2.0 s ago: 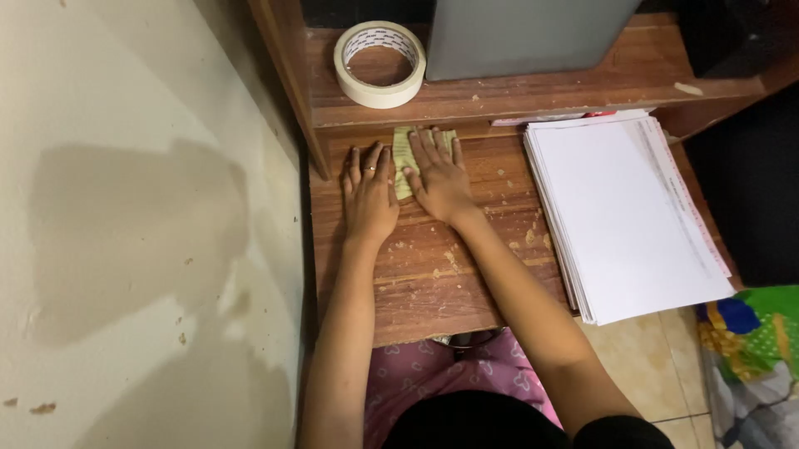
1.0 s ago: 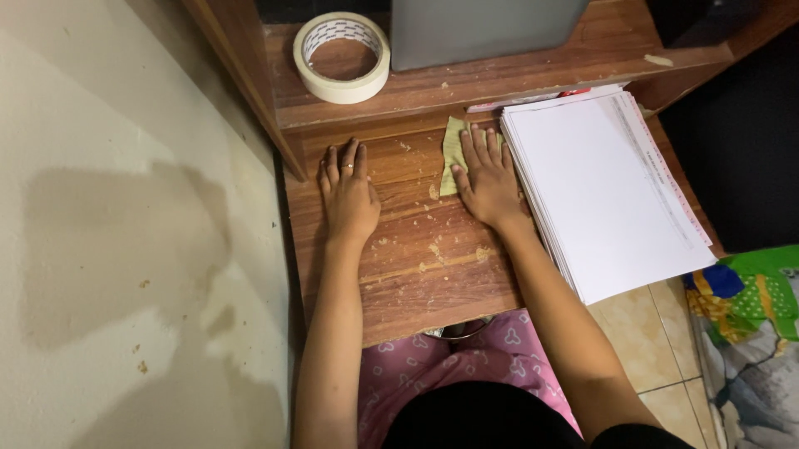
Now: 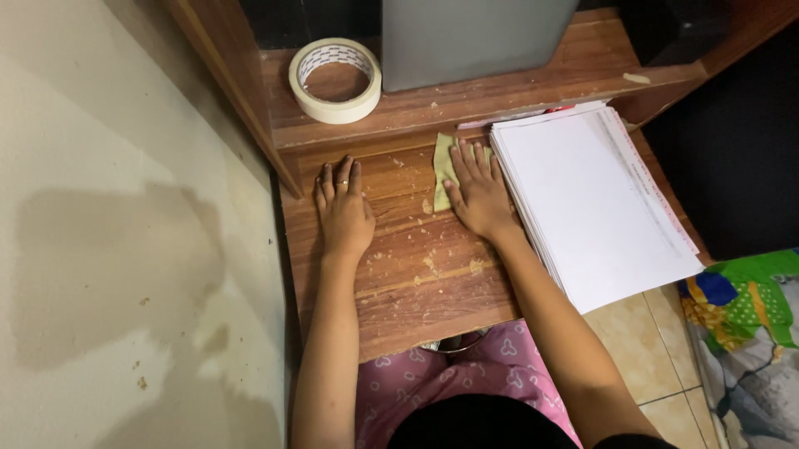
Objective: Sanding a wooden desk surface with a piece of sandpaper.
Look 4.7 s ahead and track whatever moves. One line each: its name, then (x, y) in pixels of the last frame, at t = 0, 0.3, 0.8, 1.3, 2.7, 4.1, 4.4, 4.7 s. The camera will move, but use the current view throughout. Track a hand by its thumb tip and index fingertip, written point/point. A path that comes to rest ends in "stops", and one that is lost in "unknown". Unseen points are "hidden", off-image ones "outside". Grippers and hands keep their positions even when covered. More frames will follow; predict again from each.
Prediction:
yellow-green sandpaper sheet: (462, 173) (465, 197) (404, 198) (424, 232) (445, 238) (463, 203) (439, 210) (401, 196)
left hand: (361, 194)/(352, 163) (359, 199)/(352, 162) (356, 199)/(350, 163) (347, 196)/(341, 161) (342, 199)/(343, 163) stops
right hand: (447, 180)/(454, 145) (453, 208)/(452, 170) (390, 209)/(382, 174) (414, 240)/(406, 204) (430, 246)/(435, 203) (441, 210)/(452, 171) (419, 217)/(425, 179) (384, 205)/(387, 167)

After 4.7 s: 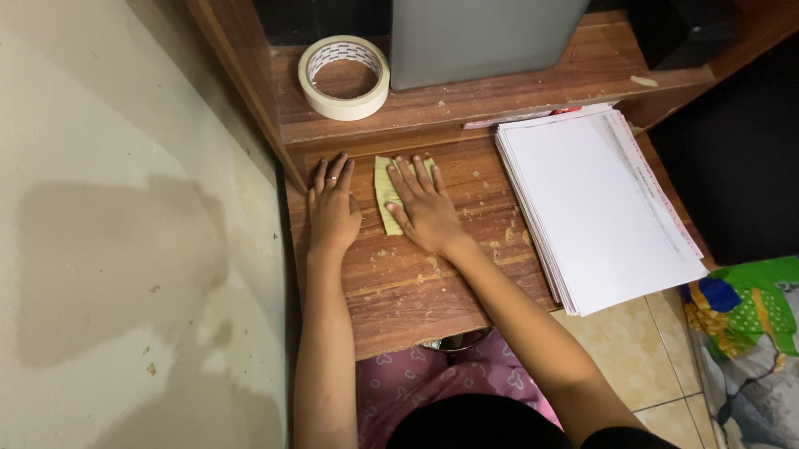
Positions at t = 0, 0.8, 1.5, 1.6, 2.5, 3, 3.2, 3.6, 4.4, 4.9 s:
yellow-green sandpaper sheet: (404, 193) (431, 176) (382, 188) (381, 202) (425, 193) (398, 173) (414, 172) (460, 173) (391, 235) (459, 192)
right hand: (387, 202)/(391, 164) (413, 181)/(420, 144) (360, 196)/(363, 155) (359, 210)/(362, 169) (405, 198)/(421, 158) (380, 183)/(388, 142) (392, 176)/(404, 138) (440, 179)/(457, 143) (378, 255)/(375, 210) (442, 195)/(456, 158)

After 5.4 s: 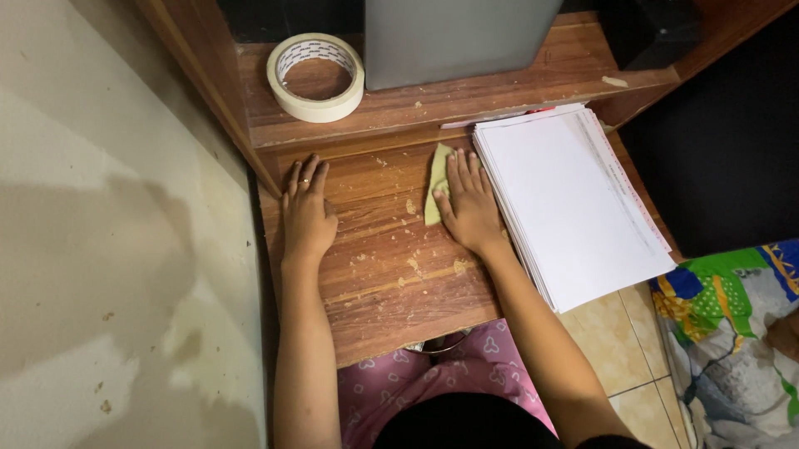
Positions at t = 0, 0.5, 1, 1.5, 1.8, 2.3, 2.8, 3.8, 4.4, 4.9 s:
yellow-green sandpaper sheet: (452, 185) (447, 171) (449, 197) (408, 160) (394, 159) (383, 192) (366, 208) (369, 231) (389, 239) (372, 195)
right hand: (437, 189)/(455, 153) (431, 178)/(448, 140) (433, 208)/(447, 167) (386, 163)/(401, 124) (367, 160)/(383, 122) (364, 197)/(366, 165) (343, 229)/(332, 187) (349, 256)/(332, 216) (374, 263)/(360, 218) (350, 210)/(349, 167)

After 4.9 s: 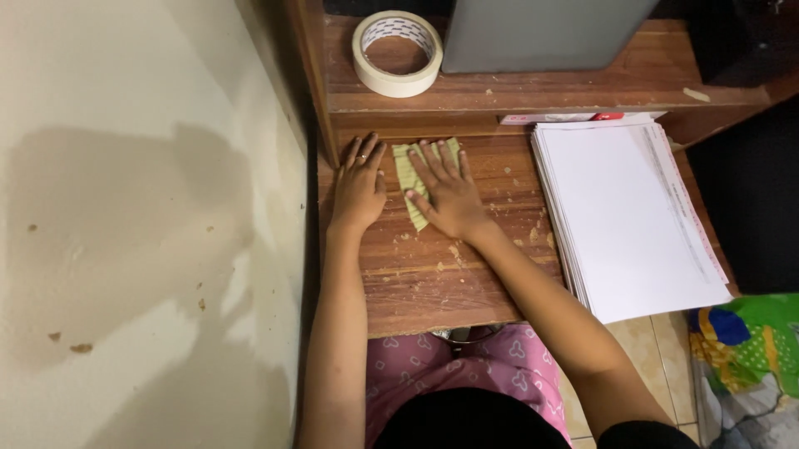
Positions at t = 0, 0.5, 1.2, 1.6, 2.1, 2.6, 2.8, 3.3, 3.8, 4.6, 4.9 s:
yellow-green sandpaper sheet: (428, 178) (489, 156) (497, 177) (482, 170) (459, 145) (437, 161) (433, 181) (460, 215) (488, 178) (432, 211) (461, 211)
right hand: (405, 189)/(410, 149) (462, 160)/(479, 124) (468, 180)/(485, 143) (456, 169)/(471, 135) (433, 141)/(451, 110) (411, 165)/(416, 131) (410, 191)/(410, 154) (436, 226)/(443, 181) (461, 179)/(479, 142) (415, 235)/(406, 192) (445, 232)/(441, 185)

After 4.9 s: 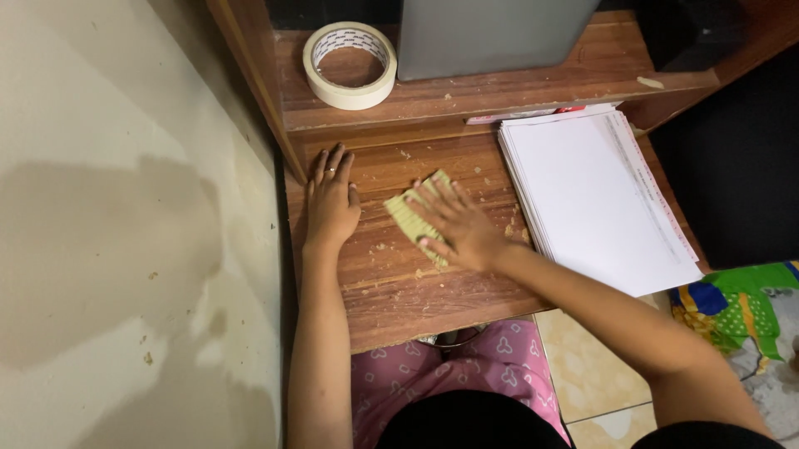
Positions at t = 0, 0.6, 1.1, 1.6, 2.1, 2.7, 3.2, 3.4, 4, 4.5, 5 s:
yellow-green sandpaper sheet: (431, 216) (457, 167) (474, 205) (460, 174) (428, 162) (391, 179) (391, 173) (421, 167) (428, 180) (395, 230) (397, 204)
right hand: (417, 239)/(408, 193) (438, 181)/(440, 140) (458, 227)/(452, 181) (443, 190)/(440, 148) (409, 178)/(403, 138) (372, 196)/(364, 155) (372, 178)/(378, 138) (397, 172)/(404, 132) (413, 194)/(406, 159) (384, 261)/(364, 221) (383, 216)/(375, 177)

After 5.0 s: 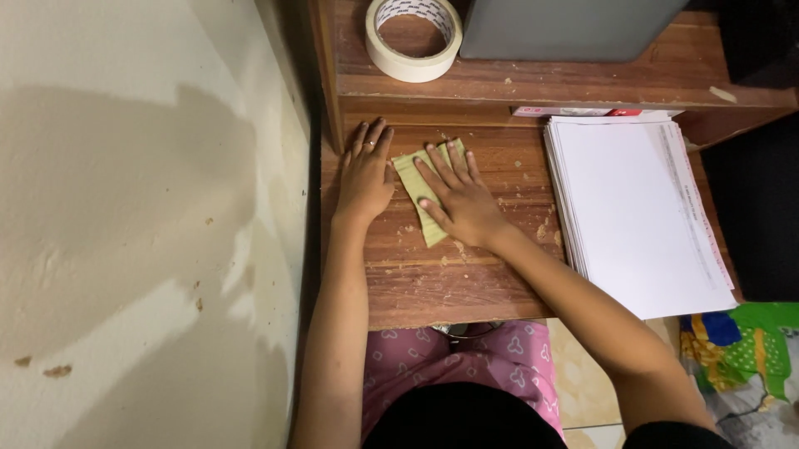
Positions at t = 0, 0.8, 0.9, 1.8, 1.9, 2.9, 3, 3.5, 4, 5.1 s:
yellow-green sandpaper sheet: (436, 188) (427, 244) (439, 246) (487, 185) (498, 187) (496, 250) (497, 239) (500, 181) (509, 202) (436, 252)
right hand: (420, 199)/(418, 158) (412, 265)/(397, 221) (421, 269)/(407, 222) (467, 193)/(480, 146) (478, 195)/(493, 148) (479, 271)/(480, 214) (482, 254)/(487, 198) (481, 194)/(491, 144) (491, 223)/(496, 168) (423, 277)/(413, 222)

